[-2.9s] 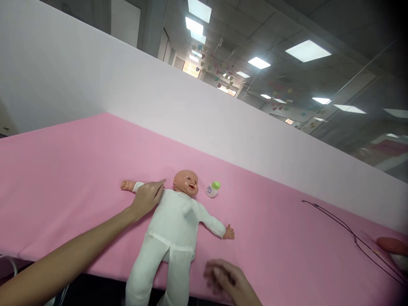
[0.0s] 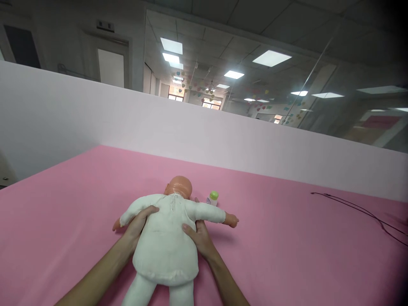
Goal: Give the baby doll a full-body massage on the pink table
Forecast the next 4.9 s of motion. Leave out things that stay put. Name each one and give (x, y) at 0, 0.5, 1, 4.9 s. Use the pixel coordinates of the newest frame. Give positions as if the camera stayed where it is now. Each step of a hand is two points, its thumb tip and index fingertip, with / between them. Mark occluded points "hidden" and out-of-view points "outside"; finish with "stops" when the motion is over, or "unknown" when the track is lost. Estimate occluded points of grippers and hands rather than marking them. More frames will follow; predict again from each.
right hand: (185, 219)/(185, 199) (184, 212)/(182, 202) (187, 218)/(189, 224) (170, 237)/(175, 235)

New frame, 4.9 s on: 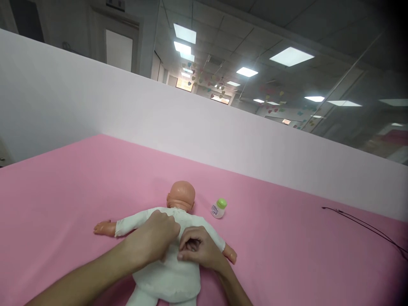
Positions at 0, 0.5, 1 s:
right hand: (172, 259)/(177, 256) (177, 282)/(180, 278) (181, 274)/(191, 274)

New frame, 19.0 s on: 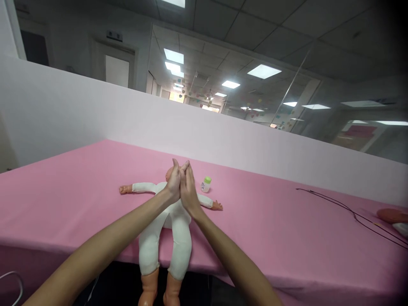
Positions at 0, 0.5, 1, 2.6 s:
left hand: (175, 161)/(193, 162) (180, 159)/(177, 159) (176, 165)/(171, 173) (175, 166)/(169, 172)
right hand: (184, 170)/(187, 162) (191, 161)/(189, 161) (181, 165)/(177, 168) (179, 166)/(176, 172)

